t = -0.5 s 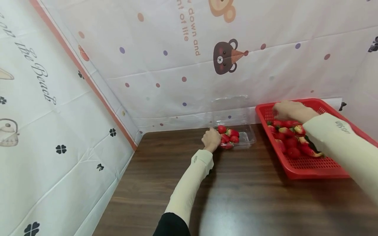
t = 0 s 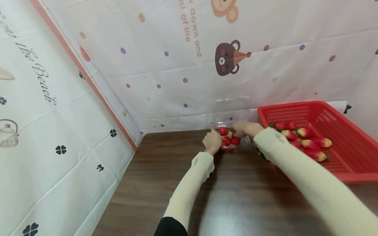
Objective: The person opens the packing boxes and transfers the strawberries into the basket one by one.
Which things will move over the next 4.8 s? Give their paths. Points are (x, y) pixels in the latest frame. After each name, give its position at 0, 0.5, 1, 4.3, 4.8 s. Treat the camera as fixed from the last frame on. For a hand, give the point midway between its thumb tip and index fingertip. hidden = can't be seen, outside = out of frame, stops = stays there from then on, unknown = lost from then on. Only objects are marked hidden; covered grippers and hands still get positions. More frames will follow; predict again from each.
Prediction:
red strawberry with green leaves: (232, 134) (232, 137) (236, 127) hidden hidden

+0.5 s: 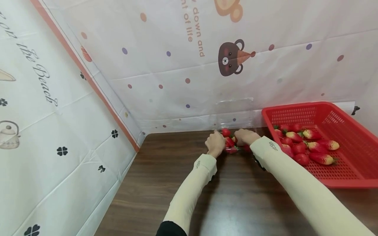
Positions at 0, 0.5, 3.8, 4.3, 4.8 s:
red strawberry with green leaves: (235, 139) (239, 128) hidden hidden hidden
right hand: (242, 143) (246, 132) unknown

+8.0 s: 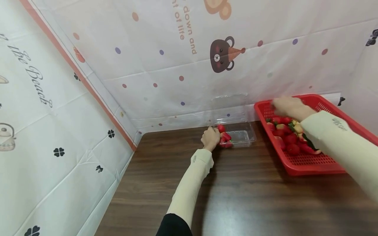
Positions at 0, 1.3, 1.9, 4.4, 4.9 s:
red strawberry: (221, 128) (223, 133) (232, 125) hidden hidden
right hand: (279, 112) (226, 136) (234, 127) unknown

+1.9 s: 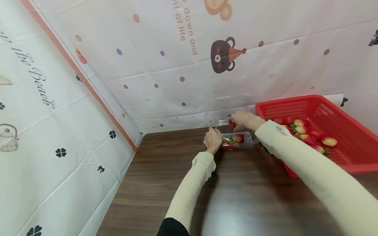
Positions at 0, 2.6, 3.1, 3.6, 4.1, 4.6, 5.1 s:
long red and yellow strawberry: (238, 138) (238, 138) (238, 138) (236, 137) (235, 136) (236, 135) (244, 109)

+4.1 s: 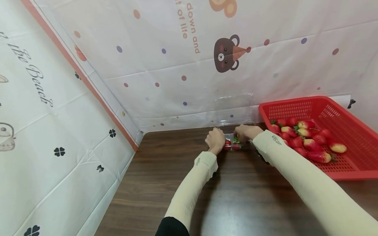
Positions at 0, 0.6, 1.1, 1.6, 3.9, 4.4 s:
long red and yellow strawberry: (239, 139) (240, 137) (250, 108) (280, 100) hidden hidden
right hand: (241, 141) (242, 138) (252, 111) (282, 98) (241, 145) (241, 144)

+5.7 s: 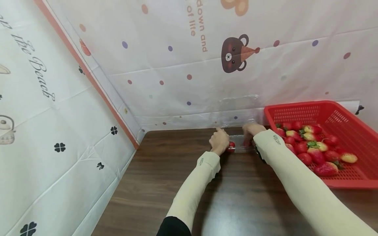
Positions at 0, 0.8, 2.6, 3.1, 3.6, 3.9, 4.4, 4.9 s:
round red strawberry: (232, 146) (232, 146) (232, 146) (232, 146) (232, 146) (232, 145) (236, 143) (246, 134)

